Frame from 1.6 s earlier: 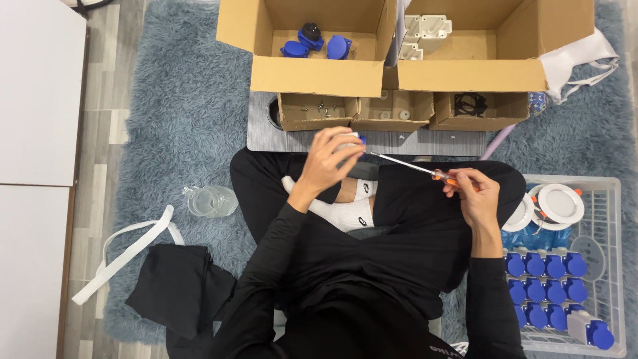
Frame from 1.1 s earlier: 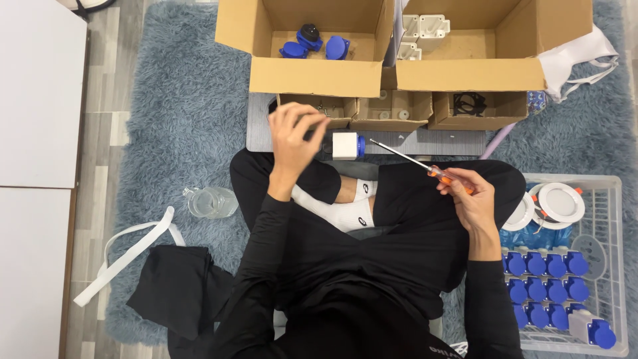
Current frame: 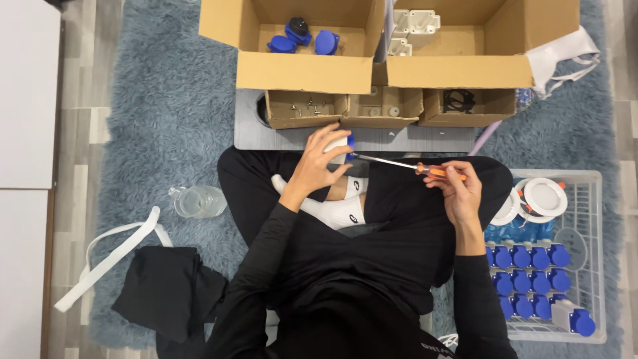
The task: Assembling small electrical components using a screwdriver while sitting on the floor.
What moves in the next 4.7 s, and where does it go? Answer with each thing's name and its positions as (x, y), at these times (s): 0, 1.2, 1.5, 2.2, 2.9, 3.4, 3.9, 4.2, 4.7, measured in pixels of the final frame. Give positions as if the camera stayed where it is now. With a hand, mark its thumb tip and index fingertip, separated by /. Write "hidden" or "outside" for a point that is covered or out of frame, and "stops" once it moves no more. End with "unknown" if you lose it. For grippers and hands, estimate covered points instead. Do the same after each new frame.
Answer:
right hand: (453, 168)/(447, 163) (434, 173)/(430, 165) (429, 176)/(429, 164) (438, 167)/(426, 165) (436, 168)/(432, 163) (430, 172)/(428, 167) (433, 172)/(429, 167) (436, 170)/(429, 166) (438, 174)/(433, 172)

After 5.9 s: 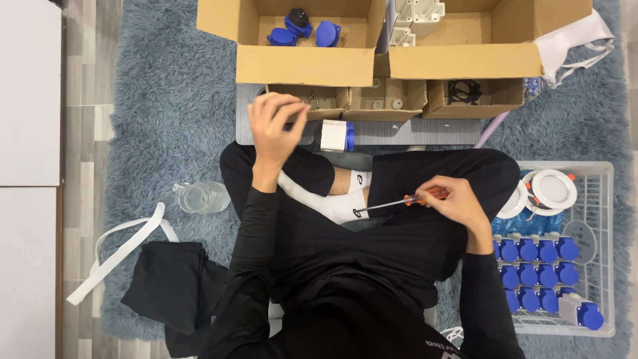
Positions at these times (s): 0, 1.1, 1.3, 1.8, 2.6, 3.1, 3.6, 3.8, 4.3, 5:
orange-handled screwdriver: (411, 199) (396, 206) (396, 207) (395, 207) (390, 206) (390, 206) (390, 206) (390, 206) (390, 206) (386, 215)
blue socket with black terminal block: (350, 137) (354, 139) (348, 139) (347, 138) (371, 184) (375, 191) (355, 180) (358, 183) (355, 183) (344, 178)
white socket housing: (333, 136) (342, 137) (339, 133) (341, 133) stops
black rubber gasket: hidden hidden hidden hidden (378, 184) (383, 191) (468, 152) (494, 115) hidden hidden
left hand: (307, 104)/(305, 107) (350, 155)/(361, 141) (353, 155)/(360, 135) (352, 155)/(360, 132) (381, 201)/(374, 183) (384, 206)/(377, 190) (368, 191)/(354, 175) (369, 199)/(354, 179) (367, 193)/(355, 175) (343, 175)/(346, 165)
right hand: (421, 195)/(419, 191) (401, 200)/(399, 193) (401, 199)/(398, 192) (400, 198)/(397, 191) (395, 178)/(393, 167) (388, 179)/(384, 177) (457, 134)/(452, 137) (492, 111)/(492, 107) (420, 166)/(420, 163) (391, 219)/(393, 209)

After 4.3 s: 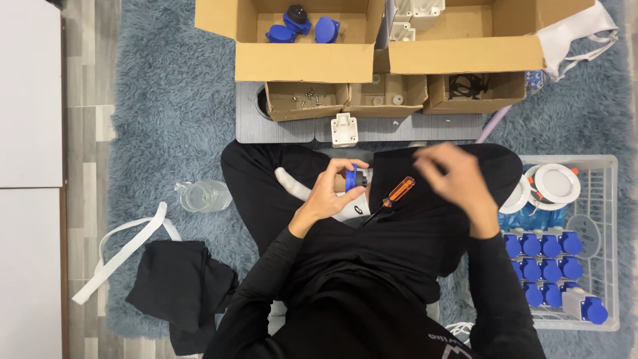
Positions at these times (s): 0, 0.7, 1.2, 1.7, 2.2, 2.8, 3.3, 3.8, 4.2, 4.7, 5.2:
orange-handled screwdriver: (388, 202) (386, 211) (408, 204) (401, 199) (401, 198) (400, 199) (387, 203) (381, 206) stops
blue socket with black terminal block: (354, 179) (343, 174) (320, 164) (323, 170) (325, 172) (325, 173) (321, 176) (319, 173) stops
left hand: (366, 189)/(353, 171) (342, 172)/(345, 161) (299, 152)/(319, 148) (329, 167)/(336, 158) (336, 166)/(337, 165) (337, 165)/(337, 168) (333, 160)/(330, 172) (330, 157)/(327, 171) (329, 155)/(327, 169) (321, 152)/(321, 165) (329, 160)/(323, 172)
right hand: (419, 162)/(419, 159) (391, 215)/(393, 205) (411, 212)/(408, 203) (402, 206)/(402, 195) (402, 204)/(402, 194) (401, 206)/(403, 196) (388, 210)/(387, 199) (385, 208)/(376, 206) (384, 209)/(375, 204) (379, 212)/(372, 203) (378, 212)/(377, 199)

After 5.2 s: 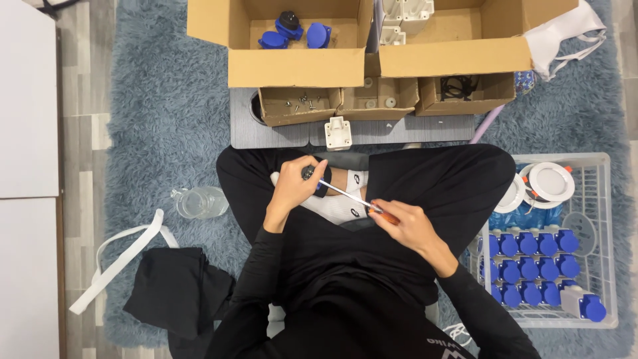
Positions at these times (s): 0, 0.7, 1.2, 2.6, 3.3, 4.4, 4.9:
orange-handled screwdriver: (374, 207) (367, 219) (361, 217) (368, 213) (367, 216) (389, 210) (384, 210)
blue socket with black terminal block: (313, 176) (316, 174) (311, 174) (311, 172) (313, 174) (294, 169) (318, 178)
left hand: (325, 164)/(320, 176) (329, 160)/(324, 175) (323, 161)/(319, 174) (323, 158)/(319, 172) (326, 159)/(319, 174) (314, 162)/(306, 164) (338, 188)/(328, 165)
right hand: (374, 215)/(373, 202) (375, 216)/(363, 228) (370, 219)/(359, 224) (372, 222)/(370, 212) (369, 222)/(364, 215) (392, 219)/(392, 210) (389, 217)/(391, 209)

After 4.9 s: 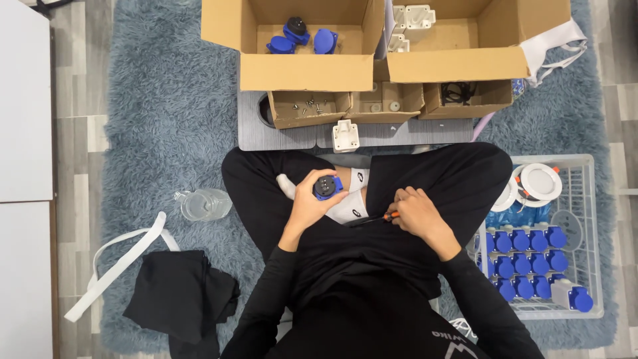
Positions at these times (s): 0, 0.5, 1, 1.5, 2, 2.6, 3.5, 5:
blue socket with black terminal block: (326, 186) (345, 195) (351, 193) (353, 199) (360, 204) (369, 193) (368, 185) (368, 183)
left hand: (346, 196)/(336, 174) (353, 190)/(360, 187) (348, 179)/(363, 181) (343, 178)/(356, 194) (354, 182)/(367, 210) (364, 175)/(379, 190) (378, 202)/(371, 174) (364, 186)/(364, 169)
right hand: (392, 224)/(395, 215) (372, 211)/(370, 198) (349, 210)/(358, 173) (344, 210)/(350, 178) (382, 203)/(367, 196) (360, 204)/(370, 175) (375, 190)/(371, 171) (370, 193)/(370, 173)

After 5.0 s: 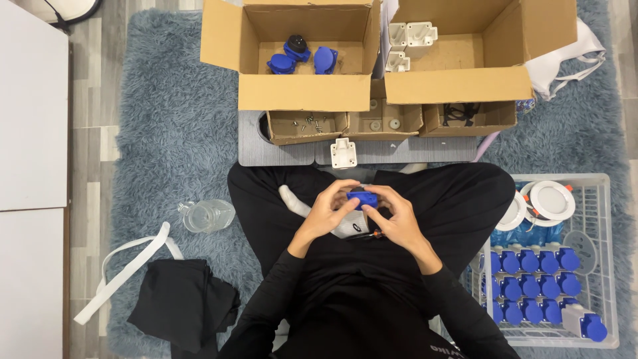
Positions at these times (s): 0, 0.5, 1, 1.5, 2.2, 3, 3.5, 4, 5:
left hand: (358, 201)/(359, 183) (360, 205)/(360, 186) (366, 215)/(362, 186) (357, 199)/(358, 188) (366, 212)/(362, 185) (364, 207)/(363, 186) (365, 209)/(362, 185) stops

